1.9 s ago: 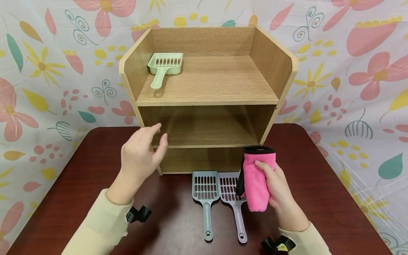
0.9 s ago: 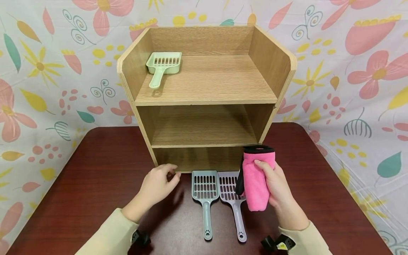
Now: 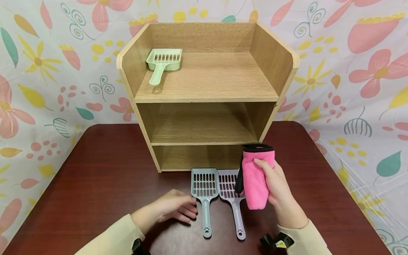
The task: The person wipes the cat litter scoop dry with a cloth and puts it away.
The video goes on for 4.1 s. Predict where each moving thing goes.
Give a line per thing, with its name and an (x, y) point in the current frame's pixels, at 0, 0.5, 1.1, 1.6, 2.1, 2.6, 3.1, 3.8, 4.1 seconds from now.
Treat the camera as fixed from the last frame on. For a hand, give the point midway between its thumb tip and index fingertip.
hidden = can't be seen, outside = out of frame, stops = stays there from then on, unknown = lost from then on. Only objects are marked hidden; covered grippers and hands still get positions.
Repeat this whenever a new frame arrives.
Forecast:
blue litter scoop: (205, 194) (206, 193) (199, 193) (193, 186) (195, 176) (208, 181) (212, 179) (214, 174) (212, 172)
pink cloth with black trim: (256, 176) (257, 176) (257, 176) (257, 176) (251, 179) (249, 184) (243, 183) (243, 178) (240, 179)
left hand: (203, 203) (211, 203) (203, 201) (192, 195) (187, 185) (197, 186) (206, 182) (209, 177) (207, 174)
right hand: (262, 157) (263, 158) (263, 158) (262, 158) (257, 160) (253, 162) (250, 158) (247, 163) (243, 162)

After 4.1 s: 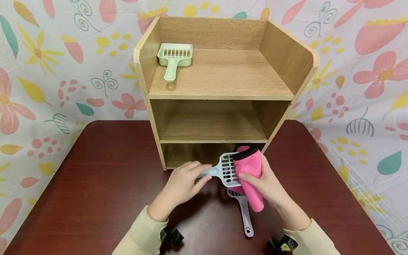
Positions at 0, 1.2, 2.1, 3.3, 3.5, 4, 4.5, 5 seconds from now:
blue litter scoop: (225, 171) (228, 176) (234, 199) (229, 181) (229, 177) stops
pink cloth with black trim: (249, 177) (258, 176) (249, 188) (261, 179) (260, 179) (258, 184) stops
left hand: (218, 173) (218, 179) (222, 193) (218, 179) stops
right hand: (252, 161) (259, 165) (238, 181) (257, 166) (258, 165) (257, 169) (253, 160) (253, 164)

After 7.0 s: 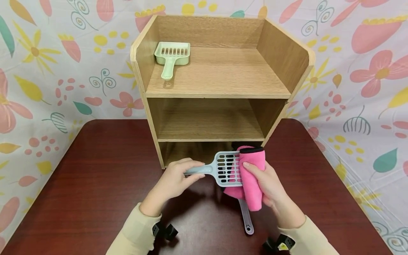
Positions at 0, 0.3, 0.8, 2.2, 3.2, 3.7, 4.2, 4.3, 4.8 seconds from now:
blue litter scoop: (222, 169) (223, 164) (228, 161) (228, 164) (231, 161) (228, 164) (224, 170) (224, 171) (224, 176)
pink cloth with black trim: (251, 177) (247, 176) (244, 172) (253, 169) (244, 172) (250, 171) (251, 174) (251, 174) (255, 170)
left hand: (211, 171) (213, 169) (221, 173) (219, 175) (221, 176) (219, 176) (214, 178) stops

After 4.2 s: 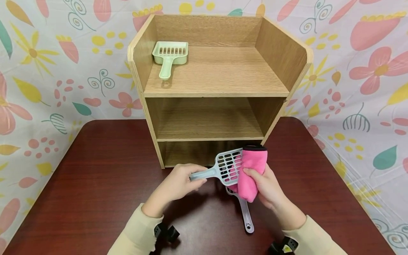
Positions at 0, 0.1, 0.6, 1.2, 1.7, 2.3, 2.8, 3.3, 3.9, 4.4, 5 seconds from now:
blue litter scoop: (224, 169) (223, 170) (224, 175) (222, 173) (224, 175) (224, 176) (224, 176) (226, 178) (224, 175) (225, 176) (221, 172)
pink cloth with black trim: (251, 173) (251, 173) (254, 169) (262, 169) (243, 176) (245, 176) (258, 172) (246, 176) (260, 172) (246, 177) (259, 173)
right hand: (252, 164) (252, 165) (257, 159) (266, 159) (240, 175) (232, 176) (248, 171) (235, 176) (252, 173) (236, 178) (249, 174)

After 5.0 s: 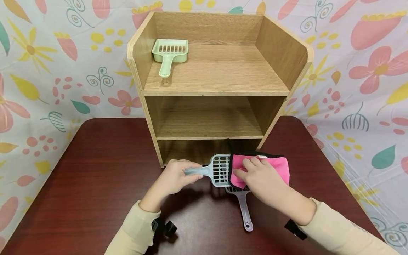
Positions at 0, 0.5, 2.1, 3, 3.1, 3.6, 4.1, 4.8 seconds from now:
pink cloth with black trim: (258, 171) (246, 174) hidden (250, 179) (249, 179) (251, 178) (251, 179) (248, 177)
right hand: (249, 173) (238, 172) unknown

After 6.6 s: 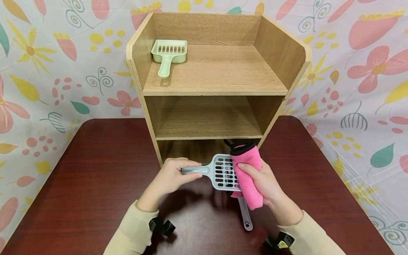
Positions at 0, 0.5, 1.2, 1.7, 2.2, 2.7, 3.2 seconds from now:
blue litter scoop: (220, 172) (217, 165) (227, 161) (230, 160) (231, 160) (226, 161) (224, 166)
pink cloth with black trim: (247, 175) (247, 175) (245, 172) (238, 175) (246, 172) (251, 172) (252, 175)
left hand: (208, 171) (205, 167) (219, 172) (220, 174) (220, 173) (217, 172) (214, 174)
right hand: (245, 162) (246, 162) (251, 158) (241, 163) (250, 160) (254, 159) (252, 163)

